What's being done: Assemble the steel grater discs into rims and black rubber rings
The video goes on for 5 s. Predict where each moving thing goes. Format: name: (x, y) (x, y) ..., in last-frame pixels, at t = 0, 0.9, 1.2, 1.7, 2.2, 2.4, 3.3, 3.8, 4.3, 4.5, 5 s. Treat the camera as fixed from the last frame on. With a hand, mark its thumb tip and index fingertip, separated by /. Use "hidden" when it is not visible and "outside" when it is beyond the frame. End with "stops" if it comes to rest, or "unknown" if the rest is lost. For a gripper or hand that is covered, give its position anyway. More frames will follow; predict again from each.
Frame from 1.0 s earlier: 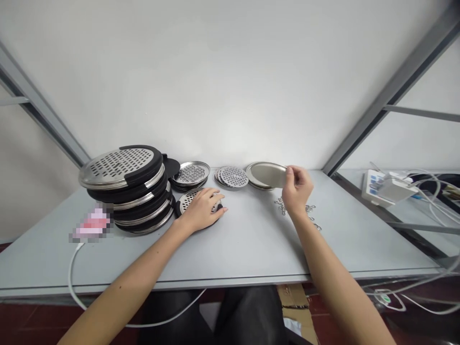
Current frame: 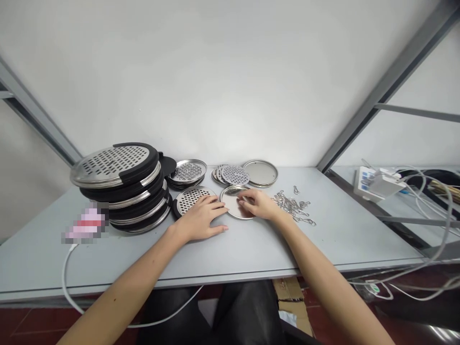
flat perforated steel disc: (235, 174) (235, 174) (235, 173) (234, 171) (235, 170) (234, 173) (237, 171) (243, 158) (244, 178) (242, 184) (238, 192)
left hand: (226, 229)/(230, 212) (227, 223)/(227, 217) (228, 220)/(228, 215) (226, 221)/(229, 214) (226, 221)/(229, 213) (226, 220)/(229, 213) (226, 222)/(229, 213) (226, 222)/(230, 213) (224, 214)/(228, 207) (220, 206)/(225, 198) (219, 203)/(222, 200)
right hand: (241, 201)/(237, 199) (244, 193)/(242, 186) (243, 197)/(242, 183) (245, 193)/(243, 176) (245, 191)/(241, 177) (246, 190)/(242, 177) (246, 192)/(246, 177) (255, 182)/(253, 166) (265, 180)/(263, 177) (264, 181)/(261, 180) (260, 188)/(255, 193)

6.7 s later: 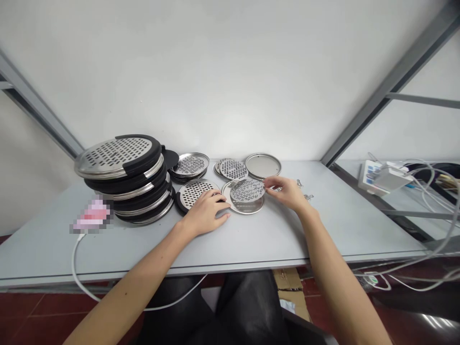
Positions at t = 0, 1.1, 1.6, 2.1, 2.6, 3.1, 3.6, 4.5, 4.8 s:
flat perforated steel disc: (247, 191) (240, 196) (240, 196) (241, 197) (241, 197) (243, 196) (243, 196) (247, 199) (247, 199)
perforated steel rimmed lid: (191, 164) (191, 164) (191, 164) (191, 164) (191, 164) (191, 164) (192, 164) (246, 171) (245, 167)
left hand: (229, 214)/(232, 208) (227, 219)/(235, 209) (227, 221)/(236, 210) (227, 222)/(236, 210) (228, 218)/(235, 209) (217, 188)/(213, 174) (214, 179)/(210, 176) (224, 183)/(235, 184) (221, 179)/(232, 181)
right hand: (267, 189)/(263, 185) (258, 192)/(254, 188) (255, 194)/(251, 191) (255, 193)/(251, 192) (255, 193)/(252, 192) (255, 192)/(252, 192) (255, 192)/(252, 192) (256, 185)/(262, 163) (261, 179)/(262, 163)

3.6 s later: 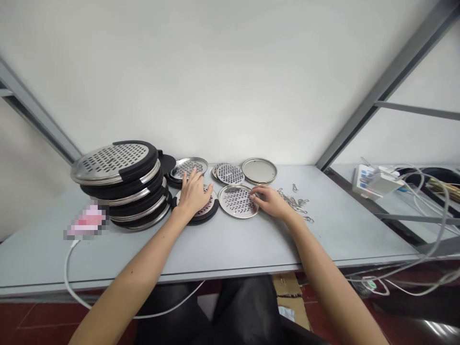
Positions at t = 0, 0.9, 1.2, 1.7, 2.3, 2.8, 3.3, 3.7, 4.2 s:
perforated steel rimmed lid: (189, 169) (241, 176) (240, 173) (241, 183) (238, 182) (237, 189) (242, 180) (243, 191) (251, 202)
left hand: (211, 184)/(207, 180) (220, 188)/(231, 189) (217, 184)/(228, 186) (227, 198)/(222, 169) (219, 186)/(218, 194) (217, 180)/(211, 205) (220, 184)/(223, 184) (230, 204)/(229, 182) (231, 219)/(237, 199)
right hand: (252, 197)/(249, 196) (252, 190)/(258, 168) (257, 184)/(258, 168) (261, 179)/(255, 180) (263, 180)/(255, 192) (260, 181)/(265, 195) (270, 173)/(259, 177) (260, 182)/(260, 177) (261, 187)/(257, 183)

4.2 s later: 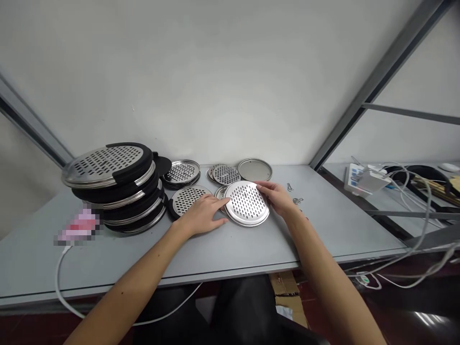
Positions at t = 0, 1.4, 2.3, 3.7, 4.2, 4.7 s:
plain steel rimmed dish: (234, 202) (240, 210) (239, 211) (241, 208) (239, 193) (238, 193)
perforated steel rimmed lid: (247, 202) (241, 205) (239, 207) (241, 203) (237, 189) (236, 190)
left hand: (227, 220)/(233, 200) (228, 228)/(228, 194) (230, 226)/(227, 199) (233, 220)/(228, 199) (220, 195)/(218, 204) (219, 199)/(222, 193)
right hand: (256, 187)/(253, 184) (248, 188)/(245, 185) (242, 199)/(239, 192) (245, 190)/(239, 191) (253, 188)/(248, 183) (248, 195)/(245, 185)

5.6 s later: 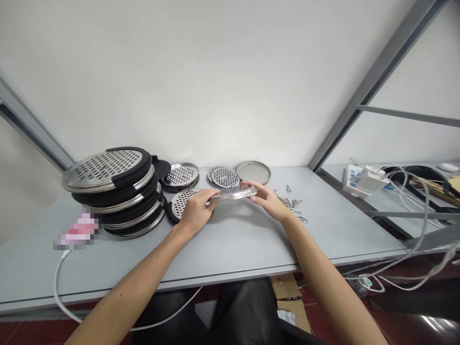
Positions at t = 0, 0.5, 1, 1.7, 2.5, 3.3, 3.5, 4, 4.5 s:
plain steel rimmed dish: (234, 196) (230, 203) (229, 205) (231, 199) (233, 197) (232, 193) (232, 193) (234, 201) (237, 201)
perforated steel rimmed lid: (234, 192) (230, 198) (229, 200) (231, 195) (232, 193) (232, 185) (233, 186) (234, 197) (237, 197)
left hand: (217, 199)/(222, 193) (212, 200)/(222, 196) (212, 204)/(220, 189) (219, 201)/(220, 194) (217, 202)/(223, 193) (220, 199)/(217, 187) (217, 197)/(215, 180) (226, 206)/(226, 194) (223, 205)/(225, 195)
right hand: (249, 198)/(242, 184) (242, 213)/(237, 197) (242, 218)/(236, 203) (243, 205)/(237, 192) (244, 199)/(242, 185) (247, 200)/(256, 194) (244, 201)/(255, 195) (240, 206)/(245, 198) (240, 206)/(238, 195)

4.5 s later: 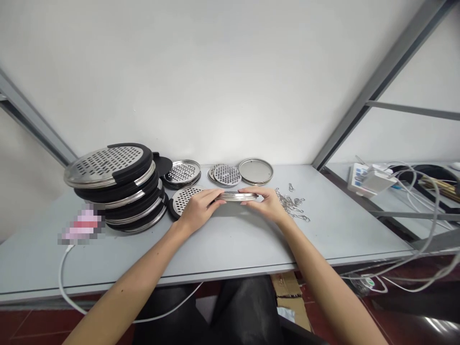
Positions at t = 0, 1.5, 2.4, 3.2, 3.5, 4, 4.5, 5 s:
plain steel rimmed dish: (238, 198) (240, 196) (236, 190) (232, 185) (233, 184) (233, 193) (241, 209) (238, 207)
perforated steel rimmed lid: (238, 195) (240, 190) (236, 186) (232, 181) (233, 180) (233, 190) (241, 203) (238, 203)
left hand: (223, 202)/(226, 192) (215, 199)/(225, 190) (213, 192)/(219, 182) (215, 188)/(212, 177) (215, 189)/(212, 179) (220, 193)/(221, 187) (225, 212)/(235, 204) (230, 226)/(235, 208)
right hand: (241, 203)/(239, 193) (255, 188)/(252, 175) (250, 192)/(252, 182) (250, 189)/(247, 185) (251, 190)/(248, 192) (250, 190)/(244, 188) (272, 177)/(246, 183) (246, 193)/(242, 194)

